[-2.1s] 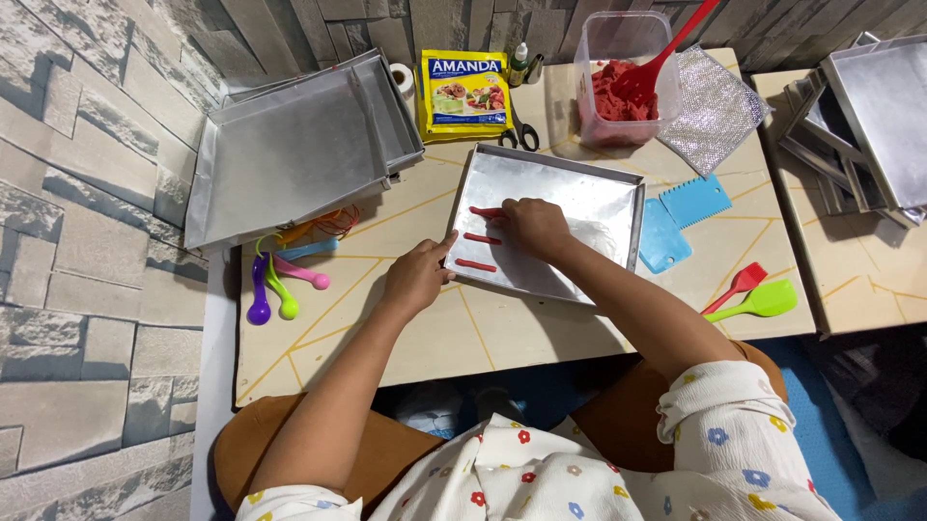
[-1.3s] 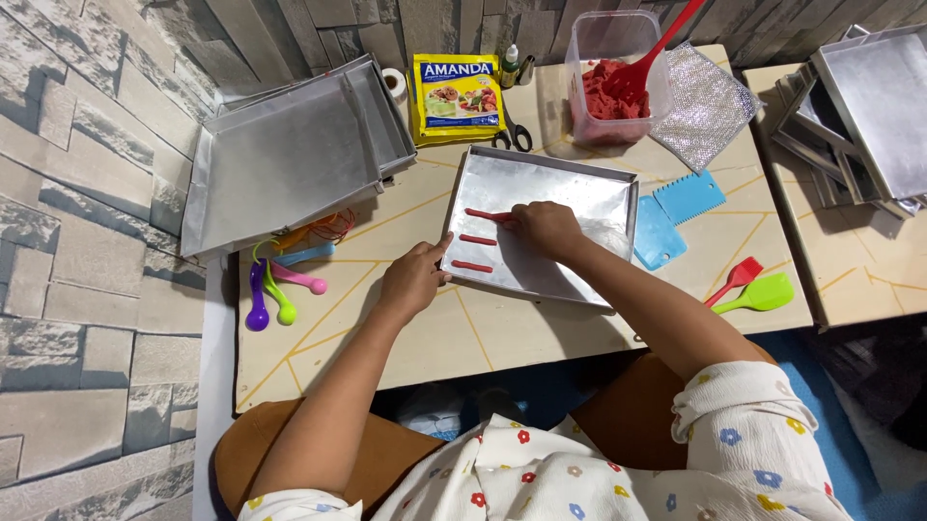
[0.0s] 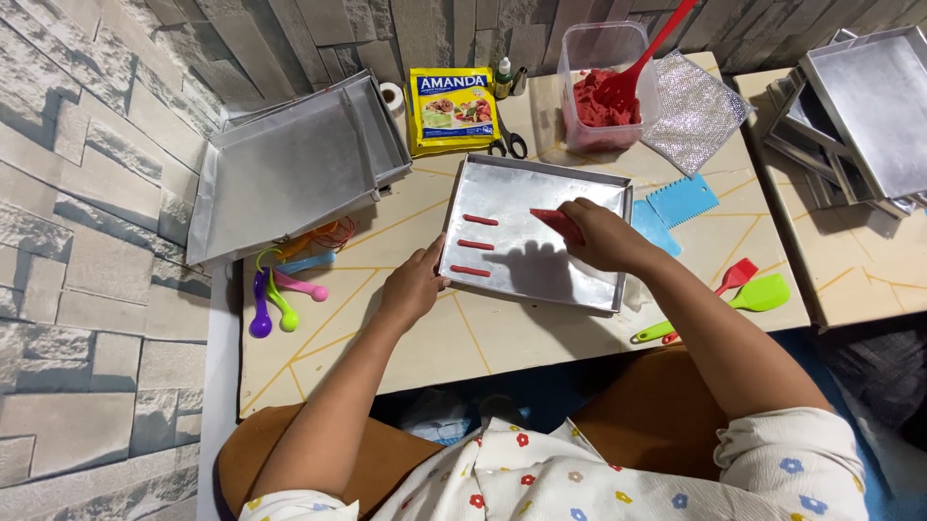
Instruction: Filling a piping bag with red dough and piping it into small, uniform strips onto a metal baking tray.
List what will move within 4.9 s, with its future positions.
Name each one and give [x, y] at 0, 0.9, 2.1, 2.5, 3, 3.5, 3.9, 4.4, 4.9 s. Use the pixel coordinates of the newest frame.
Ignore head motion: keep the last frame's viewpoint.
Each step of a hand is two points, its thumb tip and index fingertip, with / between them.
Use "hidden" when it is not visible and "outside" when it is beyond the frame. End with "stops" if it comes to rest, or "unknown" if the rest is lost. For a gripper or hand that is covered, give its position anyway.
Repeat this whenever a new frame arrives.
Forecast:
clear piping bag of red dough: [577, 230] [550, 215] [522, 206] [529, 206] [540, 210] [547, 210] [550, 210] [573, 216] [553, 204]
left hand: [445, 281]/[440, 237] [445, 280]/[442, 239] [444, 281]/[445, 238] [444, 281]/[445, 238] [444, 281]/[445, 238] [444, 281]/[444, 239] [444, 281]/[444, 239] [449, 275]/[438, 239] [443, 292]/[439, 259]
right hand: [572, 241]/[559, 215] [517, 216]/[538, 211] [490, 206]/[509, 202] [500, 205]/[513, 204] [510, 207]/[523, 207] [516, 209]/[528, 209] [519, 210]/[531, 210] [549, 224]/[552, 216] [524, 204]/[528, 200]

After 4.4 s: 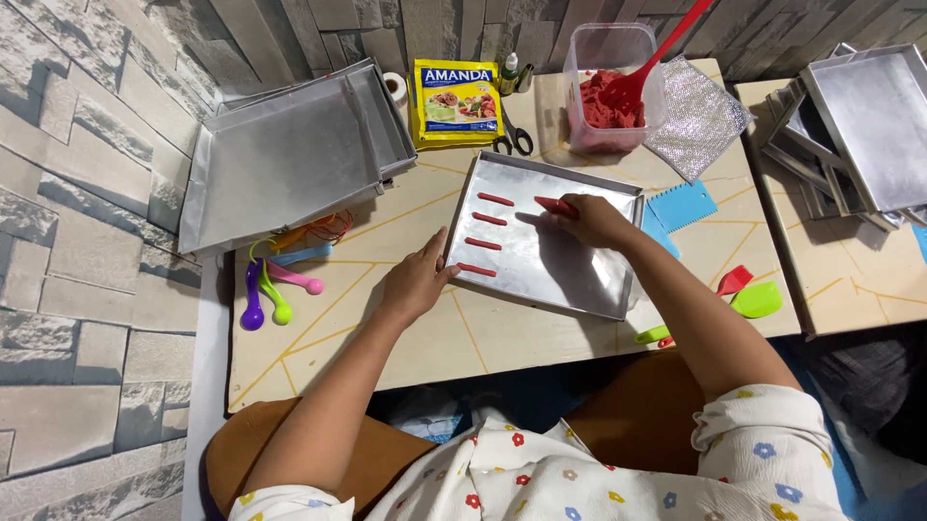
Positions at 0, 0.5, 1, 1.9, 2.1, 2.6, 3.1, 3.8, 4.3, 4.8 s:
clear piping bag of red dough: [579, 214] [559, 201] [530, 199] [532, 196] [535, 197] [545, 200] [551, 202] [554, 202] [581, 223] [619, 202]
left hand: [454, 269]/[443, 232] [446, 286]/[443, 252] [474, 297]/[442, 238] [472, 299]/[454, 239] [471, 299]/[453, 238] [471, 299]/[453, 238] [471, 298]/[452, 239] [471, 298]/[452, 239] [469, 295]/[450, 237] [464, 292]/[450, 241]
right hand: [555, 221]/[557, 214] [530, 200]/[534, 196] [501, 200]/[513, 196] [502, 195]/[513, 195] [509, 196]/[517, 197] [516, 199]/[524, 201] [522, 201]/[530, 202] [532, 203]/[538, 199] [550, 228]/[563, 222] [597, 208]/[607, 194]

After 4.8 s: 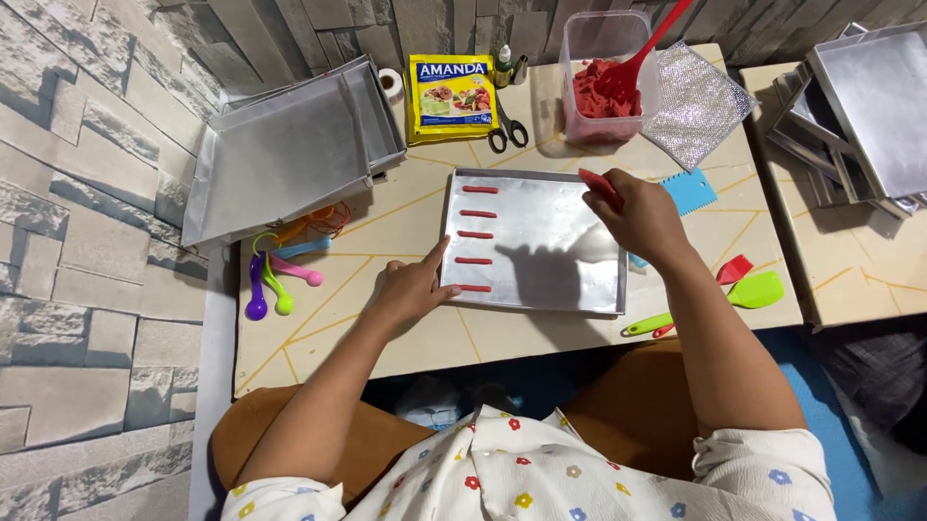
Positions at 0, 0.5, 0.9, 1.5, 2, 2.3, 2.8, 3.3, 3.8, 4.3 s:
square metal baking tray with red dough strips: [535, 243] [530, 245] [526, 247] [510, 231] [511, 230] stops
clear piping bag of red dough: [611, 195] [618, 185] [625, 179] [623, 174] [625, 169] [626, 167] [594, 194] [532, 271] [526, 281] [529, 280]
left hand: [458, 288]/[444, 238] [423, 290]/[444, 272] [425, 291]/[438, 267] [402, 270]/[421, 237] [408, 274]/[415, 246] [414, 278]/[405, 276] [426, 282]/[410, 265] [431, 287]/[408, 248] [449, 282]/[414, 241] [445, 280]/[415, 241]
right hand: [589, 202]/[599, 188] [609, 209]/[614, 169] [616, 202]/[627, 156] [608, 187]/[623, 151] [599, 178]/[619, 158] [603, 171]/[617, 164] [576, 199]/[588, 189] [505, 276]/[514, 267] [492, 283]/[510, 279] [496, 283]/[512, 277]

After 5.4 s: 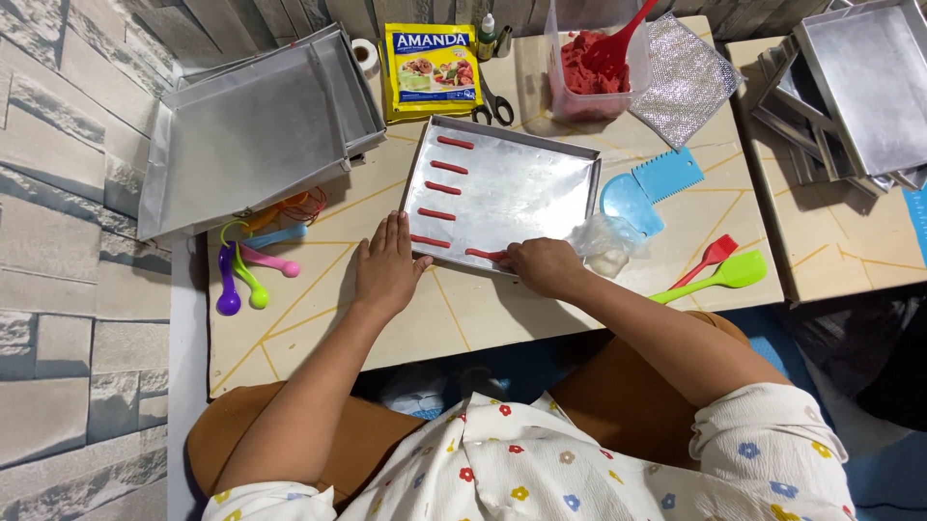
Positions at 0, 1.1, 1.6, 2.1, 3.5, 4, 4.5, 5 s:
clear piping bag of red dough: [540, 259] [554, 259] [557, 259] [553, 229] [526, 231] [528, 232] [539, 235] [549, 238]
right hand: [510, 263]/[516, 259] [521, 262]/[531, 264] [525, 263]/[536, 266] [535, 234]/[533, 219] [494, 233]/[509, 232] [499, 234]/[511, 233] [506, 236]/[519, 235] [518, 239]/[525, 238]

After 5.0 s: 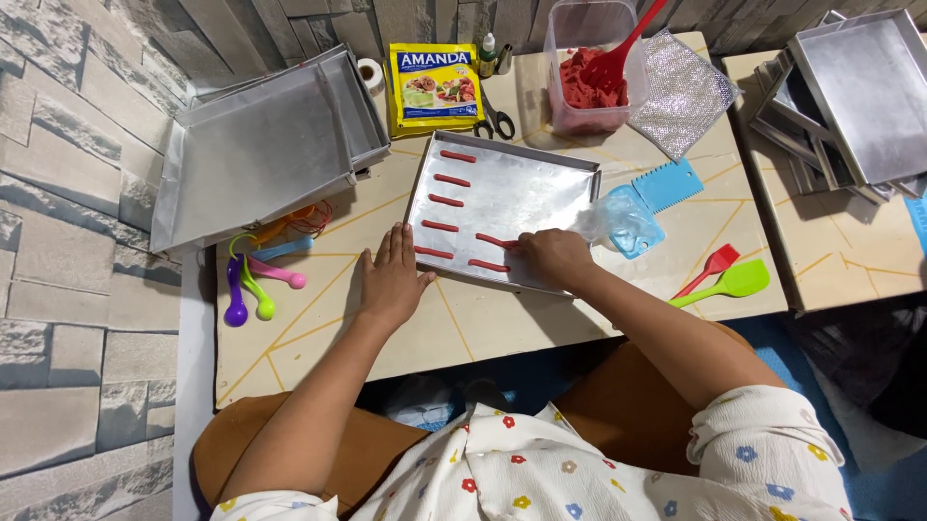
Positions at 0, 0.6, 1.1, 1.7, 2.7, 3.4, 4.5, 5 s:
clear piping bag of red dough: [549, 249] [558, 249] [573, 244] [556, 207] [531, 217] [539, 220] [559, 221] [568, 223]
right hand: [518, 250]/[525, 249] [528, 250]/[533, 251] [549, 248]/[556, 248] [537, 206]/[532, 201] [505, 218]/[513, 219] [516, 219]/[520, 219] [534, 220]/[530, 224] [546, 226]/[545, 225]

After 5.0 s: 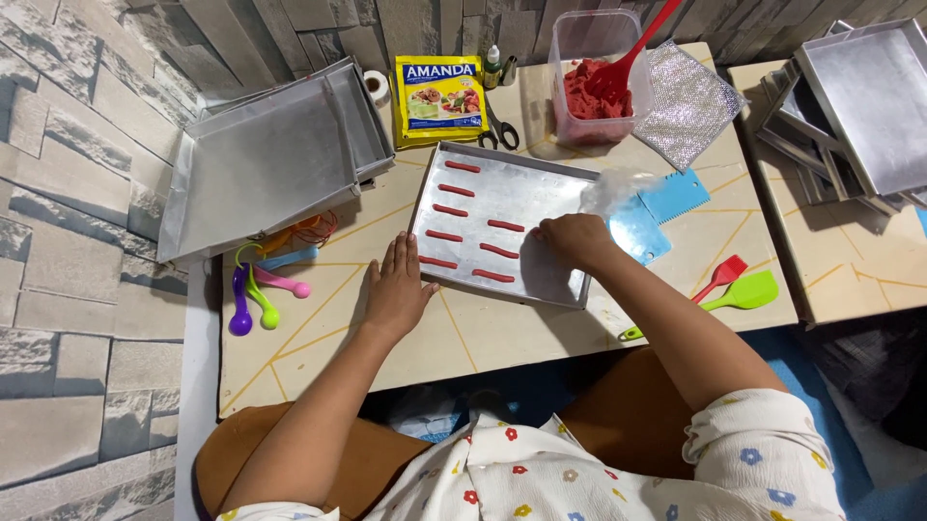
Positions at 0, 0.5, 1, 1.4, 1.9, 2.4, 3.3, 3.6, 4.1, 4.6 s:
clear piping bag of red dough: [574, 233] [580, 216] [505, 288] [454, 263] [459, 266] [487, 276] [510, 272] [513, 273] [498, 264] [472, 276]
left hand: [436, 281]/[412, 240] [436, 280]/[411, 238] [481, 318]/[492, 298] [462, 276]/[466, 263] [465, 271]/[464, 253] [495, 289]/[494, 288] [516, 315]/[512, 345] [519, 317]/[508, 346] [494, 300]/[493, 332] [484, 275]/[482, 253]
right hand: [551, 236]/[550, 235] [555, 233]/[562, 206] [511, 330]/[492, 255] [493, 314]/[484, 252] [483, 319]/[481, 314] [484, 285]/[478, 269] [475, 289]/[491, 281] [478, 272]/[500, 292] [476, 287]/[478, 270] [475, 306]/[474, 273]

